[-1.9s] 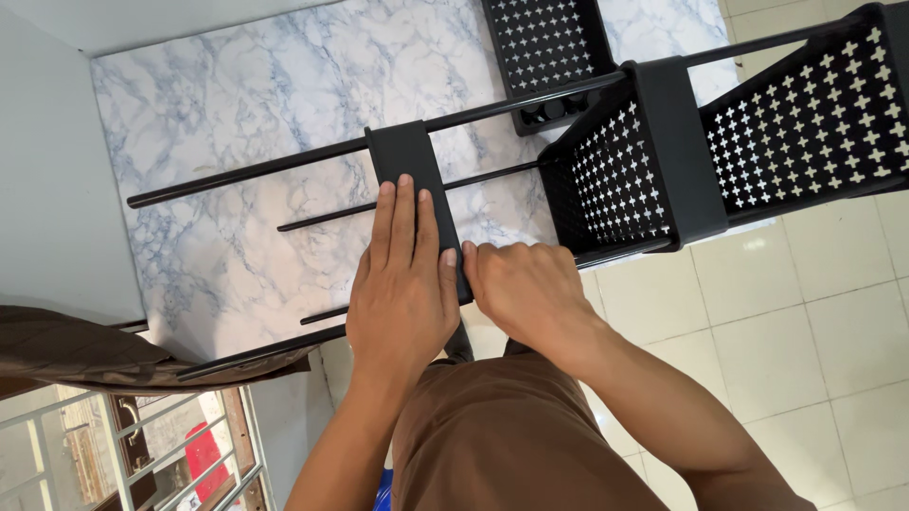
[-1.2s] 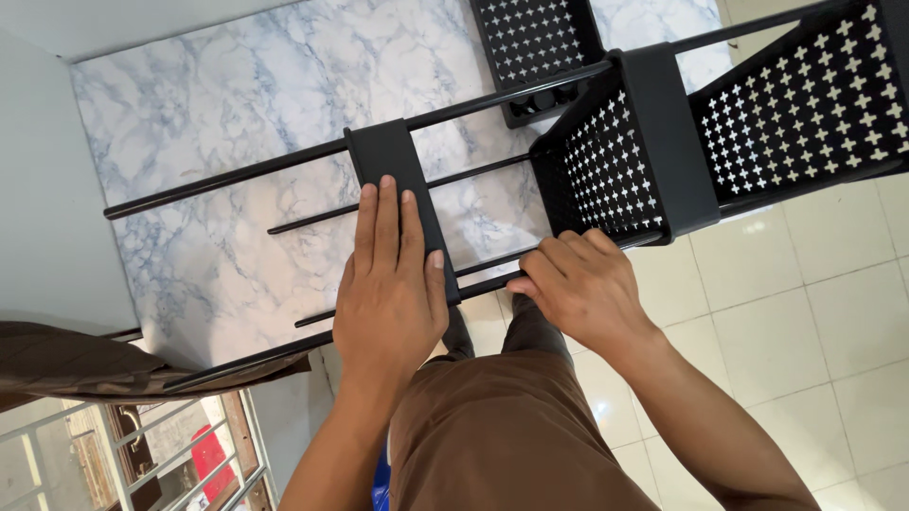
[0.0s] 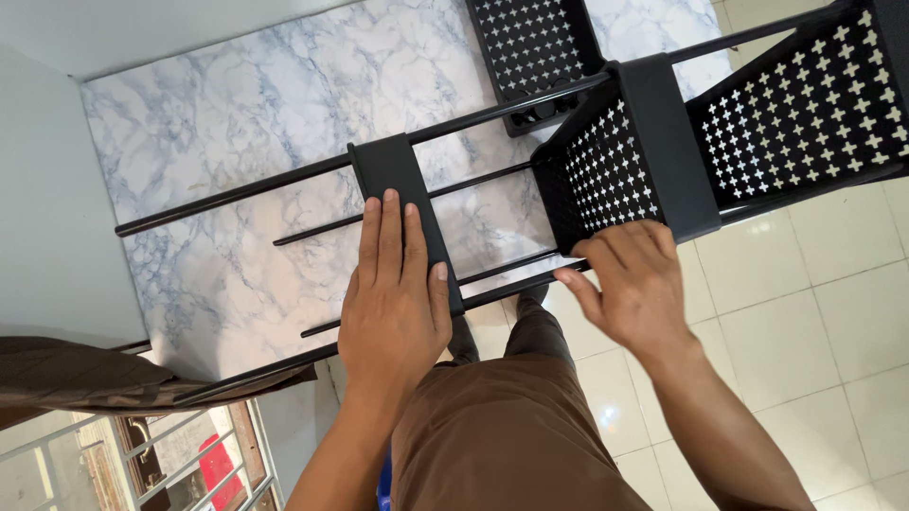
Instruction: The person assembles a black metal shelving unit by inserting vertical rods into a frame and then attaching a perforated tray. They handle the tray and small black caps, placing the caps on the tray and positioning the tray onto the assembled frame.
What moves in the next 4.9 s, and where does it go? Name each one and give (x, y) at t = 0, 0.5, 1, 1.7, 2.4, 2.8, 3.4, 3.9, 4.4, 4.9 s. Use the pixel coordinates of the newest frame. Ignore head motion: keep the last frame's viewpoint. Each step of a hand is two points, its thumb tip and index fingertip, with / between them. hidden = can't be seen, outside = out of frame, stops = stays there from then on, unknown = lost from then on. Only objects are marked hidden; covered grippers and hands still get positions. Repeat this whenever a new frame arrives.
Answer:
right hand: (554, 266)/(581, 254) (567, 235)/(606, 278) (560, 221)/(579, 242) (469, 314)/(476, 300) (465, 311)/(493, 323) (484, 291)/(522, 285) (498, 256)/(542, 287) (504, 264)/(534, 269) (551, 280)/(593, 270) (558, 222)/(599, 261)

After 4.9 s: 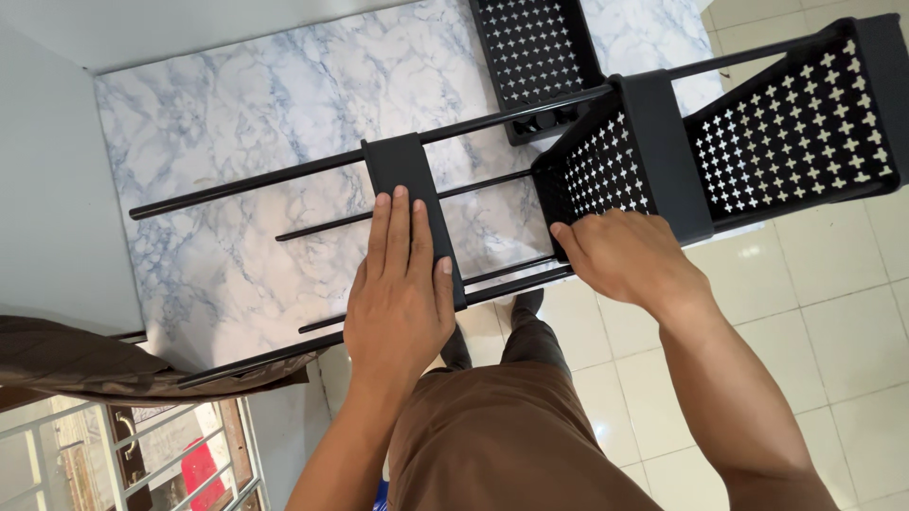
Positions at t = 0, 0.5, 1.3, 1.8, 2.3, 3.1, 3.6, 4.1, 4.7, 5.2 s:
black shelving unit with rods and baskets: (591, 176) (586, 182) (596, 184) (592, 185) (595, 186) (594, 183) (613, 210) (627, 263) (583, 208) (577, 195)
left hand: (443, 258)/(415, 205) (441, 258)/(412, 205) (442, 257)/(414, 206) (440, 256)/(415, 205) (440, 259)/(414, 206) (436, 259)/(413, 209) (444, 303)/(422, 249) (420, 259)/(394, 244) (426, 258)/(409, 231) (422, 254)/(407, 229)
right hand: (561, 227)/(599, 266) (518, 261)/(539, 270) (469, 298)/(490, 298) (472, 280)/(508, 277) (528, 244)/(548, 272) (548, 259)/(586, 254) (561, 316)/(594, 309) (586, 392)/(612, 384) (463, 276)/(451, 244) (450, 258)/(478, 264)

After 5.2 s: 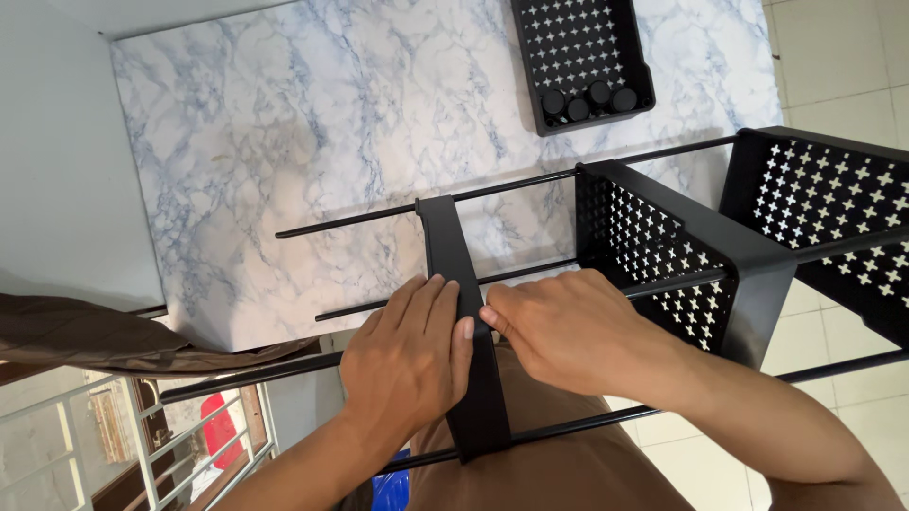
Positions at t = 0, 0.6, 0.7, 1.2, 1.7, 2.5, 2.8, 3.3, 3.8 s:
black shelving unit with rods and baskets: (639, 267) (632, 263) (633, 264) (647, 272) (651, 272) (641, 267) (628, 254) (571, 253) (490, 250)
left hand: (464, 315)/(449, 284) (462, 314)/(449, 286) (462, 313)/(449, 287) (463, 311)/(455, 292) (468, 337)/(465, 317) (489, 346)/(466, 284) (478, 331)/(453, 263) (396, 318)/(364, 248) (274, 313)/(233, 247)
right hand: (492, 315)/(520, 322) (550, 320)/(567, 300) (549, 317)/(571, 303) (576, 325)/(576, 295) (621, 318)/(631, 305) (689, 302)/(729, 247) (689, 297)/(721, 248) (617, 281)/(634, 235) (488, 305)/(510, 248)

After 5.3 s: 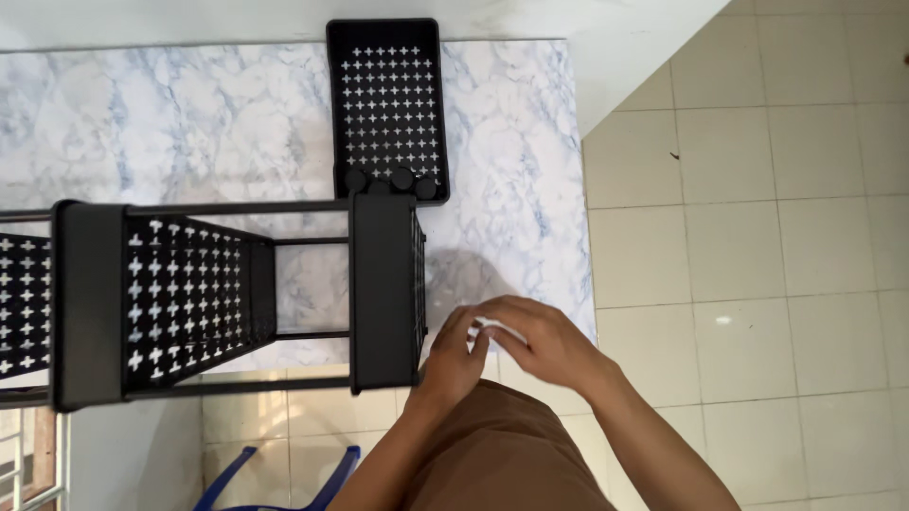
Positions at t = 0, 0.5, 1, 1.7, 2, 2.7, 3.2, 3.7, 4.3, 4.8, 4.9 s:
black perforated tray: (389, 111) (389, 111) (403, 108) (479, 176) (490, 189) (483, 244) stops
black caster wheel: (357, 180) (357, 180) (357, 180) (357, 180) (357, 180) (357, 180) hidden hidden hidden (477, 223) (477, 206)
black caster wheel: (402, 179) (402, 179) (402, 179) (402, 179) (402, 179) (488, 250) (441, 118) (419, 88) (416, 99) stops
left hand: (486, 331)/(483, 311) (472, 263)/(453, 231) (459, 260)/(444, 234) (443, 233)/(424, 206) (443, 254)/(430, 225) (431, 299)/(420, 271) (456, 243)/(453, 220) (448, 272)/(447, 251) (456, 316)/(459, 299) (478, 221)/(465, 220) (482, 203)/(464, 202)
right hand: (489, 330)/(475, 310) (466, 184)/(472, 168) (456, 147)/(460, 114) (537, 229)/(541, 189) (539, 240)/(537, 199) (491, 257)/(485, 232) (435, 119)/(438, 96) (426, 104)/(421, 61) (485, 258)/(475, 247) (489, 237)/(484, 189) (484, 222)/(482, 175)

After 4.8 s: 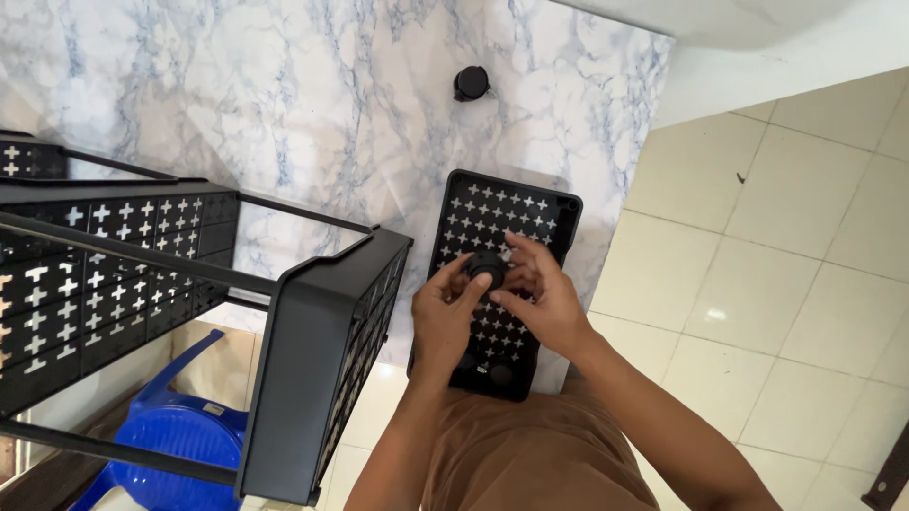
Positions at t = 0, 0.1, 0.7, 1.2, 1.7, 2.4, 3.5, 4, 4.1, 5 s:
black caster wheel: (486, 268) (491, 254) (493, 85) (500, 84) (490, 93) stops
black caster wheel: (463, 363) (463, 363) (463, 363) (463, 363) (471, 344) (479, 326) (526, 270) (539, 109) (538, 90) (515, 48)
left hand: (486, 277)/(474, 260) (497, 261)/(478, 244) (473, 248)/(463, 224) (482, 242)/(470, 214) (467, 316)/(471, 297) (484, 323)/(463, 299) (521, 263)/(502, 261) (502, 216)/(483, 181) (493, 217)/(474, 174) (489, 214)/(472, 165)
right hand: (492, 299)/(506, 239) (492, 284)/(509, 226) (486, 113)/(498, 67) (492, 111)/(507, 57) (527, 258)/(527, 235) (509, 324)/(505, 292) (519, 288)/(531, 241) (528, 136)/(544, 94) (527, 121)/(542, 79) (541, 76)/(540, 29)

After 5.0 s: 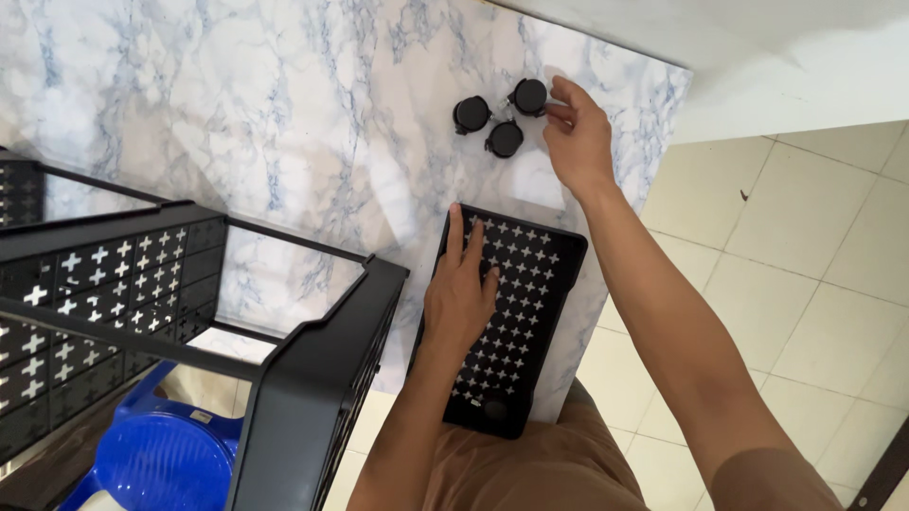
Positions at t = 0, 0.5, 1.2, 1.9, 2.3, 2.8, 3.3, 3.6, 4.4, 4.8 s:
black caster wheel: (472, 114) (472, 114) (472, 114) (472, 114) (472, 114) (472, 114) (472, 114) (472, 114) (465, 104) (479, 96)
black caster wheel: (494, 410) (494, 410) (475, 426) (486, 486) (508, 472) (543, 366) (573, 217) (552, 145) (539, 122) (548, 118)
left hand: (493, 273)/(477, 221) (464, 382)/(465, 362) (487, 466)/(472, 430) outside outside/(486, 460) (547, 402)/(527, 377) (554, 275)/(524, 239) (495, 179)/(447, 129) (486, 162)/(445, 106) (477, 244)/(436, 202)
right hand: (554, 127)/(556, 78) (557, 312)/(556, 282) (521, 462)/(508, 439) outside/(503, 505) outside/(528, 484) (546, 423)/(567, 371) (568, 244)/(589, 197) (547, 173)/(559, 122) (536, 155)/(547, 90) (575, 209)/(593, 161)

